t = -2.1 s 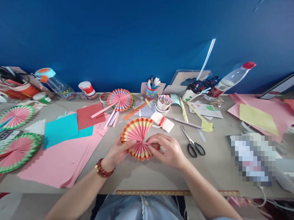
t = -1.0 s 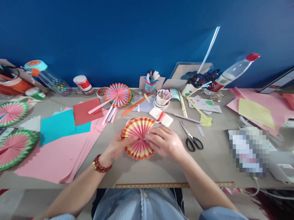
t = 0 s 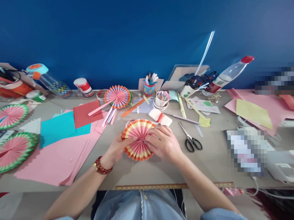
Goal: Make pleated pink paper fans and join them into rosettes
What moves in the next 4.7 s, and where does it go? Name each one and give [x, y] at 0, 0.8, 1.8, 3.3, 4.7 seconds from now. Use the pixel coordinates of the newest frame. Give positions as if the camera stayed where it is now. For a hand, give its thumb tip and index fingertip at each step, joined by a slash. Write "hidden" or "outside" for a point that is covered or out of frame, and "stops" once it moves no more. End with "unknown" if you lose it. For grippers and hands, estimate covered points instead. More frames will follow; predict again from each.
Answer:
pleated pink paper fan with yellow and orange rim: [140, 140] [139, 138] [139, 138] [138, 148] [125, 156]
left hand: [138, 137]/[138, 133] [136, 135]/[136, 133] [136, 135]/[136, 131] [133, 142]/[137, 130] [129, 129]/[131, 131]
right hand: [148, 140]/[146, 140] [146, 138]/[144, 138] [148, 137]/[146, 137] [151, 136]/[149, 128] [144, 127]/[141, 127]

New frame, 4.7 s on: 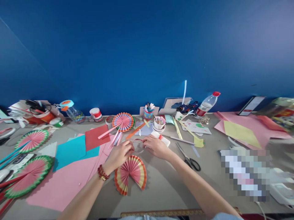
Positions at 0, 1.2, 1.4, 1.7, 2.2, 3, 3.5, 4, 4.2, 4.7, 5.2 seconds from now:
thin roll of white double-sided tape: [137, 145] [154, 141] [156, 137] [192, 125] [159, 148] [147, 153] [150, 156] [143, 146] [145, 147] stops
left hand: [133, 150]/[135, 152] [142, 140]/[144, 134] [154, 147]/[155, 146] [142, 129]/[144, 126] [150, 143]/[154, 133] [140, 151]/[142, 142] [146, 160]/[148, 154] [140, 150]/[139, 152] [144, 154]/[143, 146] [139, 155]/[141, 152] [135, 154]/[137, 155]
right hand: [146, 148]/[143, 148] [162, 137]/[160, 135] [165, 134]/[164, 132] [201, 126]/[202, 124] [164, 151]/[159, 136] [157, 158]/[154, 157] [157, 154]/[157, 156] [143, 162]/[143, 155] [143, 160]/[140, 161] [146, 160]/[141, 160] [145, 162]/[142, 162]

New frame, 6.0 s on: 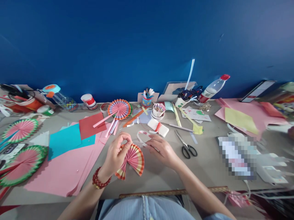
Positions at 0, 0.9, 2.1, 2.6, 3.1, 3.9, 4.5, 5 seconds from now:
pleated pink paper fan with yellow and orange rim: [131, 160] [131, 160] [131, 160] [134, 159] [139, 158] [139, 159] [142, 146] [142, 147]
thin roll of white double-sided tape: [144, 137] [145, 139] [154, 138] [156, 140] hidden hidden hidden [155, 140]
short strip of white tape: [136, 142] [141, 144] [139, 142] [145, 131] [145, 128] [145, 124] [147, 122] [142, 127]
left hand: [129, 141]/[130, 143] [132, 144]/[132, 145] [131, 142]/[128, 144] [126, 161]/[132, 149] [141, 155]/[143, 145] [144, 168]/[142, 137] [133, 147]/[132, 134] [134, 148]/[137, 135]
right hand: [148, 147]/[145, 147] [150, 142]/[150, 150] [147, 142]/[147, 143] [154, 146]/[151, 139] [145, 145]/[151, 127] [146, 143]/[148, 129] [147, 143]/[149, 129] [144, 148]/[146, 137]

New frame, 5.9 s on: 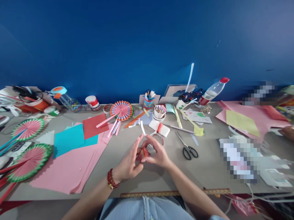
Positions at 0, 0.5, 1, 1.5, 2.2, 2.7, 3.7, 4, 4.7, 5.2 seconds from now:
pleated pink paper fan with yellow and orange rim: [144, 153] [144, 150] [143, 150] [143, 159] [143, 157] [141, 150] [137, 157] [135, 152] [135, 154] [135, 155]
short strip of white tape: [142, 127] [143, 130] [145, 127] [135, 138] [138, 137] [142, 127] [140, 128] [143, 136] [136, 155] [135, 156]
left hand: [143, 162]/[138, 139] [144, 155]/[147, 145] [144, 153]/[146, 154] [141, 162]/[145, 165] [140, 158]/[147, 165] [141, 150]/[144, 151] [141, 149]/[146, 156] [138, 143]/[141, 154] [138, 144]/[144, 155] [139, 144]/[143, 155]
right hand: [142, 163]/[145, 135] [143, 159]/[145, 139] [143, 156]/[148, 135] [143, 166]/[140, 146] [142, 163]/[143, 145] [141, 151]/[144, 134] [141, 149]/[142, 134] [149, 143]/[150, 139] [138, 152]/[141, 151] [138, 152]/[141, 150]

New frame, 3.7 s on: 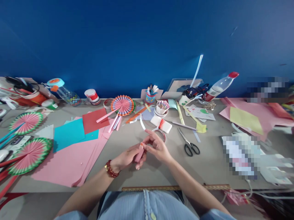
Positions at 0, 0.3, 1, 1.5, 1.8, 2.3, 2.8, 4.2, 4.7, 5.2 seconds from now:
pleated pink paper fan with yellow and orange rim: [139, 153] [137, 148] [137, 150] [137, 150] [137, 150] [137, 151] [137, 151] [138, 147] [138, 150] [137, 152]
short strip of white tape: [142, 123] [146, 132] [138, 152] [137, 152] [137, 151] [136, 152] [136, 152] [137, 150] [138, 151] [135, 155]
left hand: [143, 145]/[148, 152] [140, 139]/[143, 150] [140, 140]/[146, 151] [141, 140]/[145, 151] [140, 141]/[145, 151] [141, 141]/[145, 152] [140, 141]/[145, 152] [139, 140]/[141, 153] [144, 148]/[145, 152] [139, 143]/[145, 153]
right hand: [143, 145]/[144, 130] [152, 140]/[152, 135] [140, 149]/[143, 147] [140, 148]/[143, 147] [140, 148]/[143, 147] [139, 149]/[142, 147] [140, 147]/[141, 147] [138, 147]/[139, 138] [140, 140]/[140, 144] [140, 146]/[136, 141]

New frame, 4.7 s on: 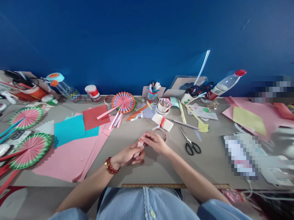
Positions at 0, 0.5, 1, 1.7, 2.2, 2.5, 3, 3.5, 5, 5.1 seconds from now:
pleated pink paper fan with yellow and orange rim: [139, 148] [138, 150] [140, 151] [137, 142] [143, 150] [136, 143] [140, 146] [140, 146] [134, 139] [134, 138]
thin roll of white double-sided tape: [159, 134] [159, 134] [159, 134] [159, 135] [153, 147] [147, 143] [141, 131] [140, 134] [142, 134] [142, 134]
left hand: [145, 146]/[146, 150] [140, 141]/[145, 151] [141, 145]/[148, 151] [142, 143]/[144, 146] [143, 149]/[151, 141] [140, 144]/[144, 143] [140, 146]/[144, 139] [136, 147]/[143, 141] [138, 140]/[138, 143] [137, 140]/[138, 143]
right hand: [141, 138]/[141, 142] [141, 144]/[136, 139] [141, 149]/[140, 146] [162, 131]/[160, 130] [159, 147]/[156, 147] [151, 145]/[149, 145] [147, 138]/[148, 134] [147, 139]/[147, 135] [154, 141]/[153, 142] [154, 141]/[154, 143]

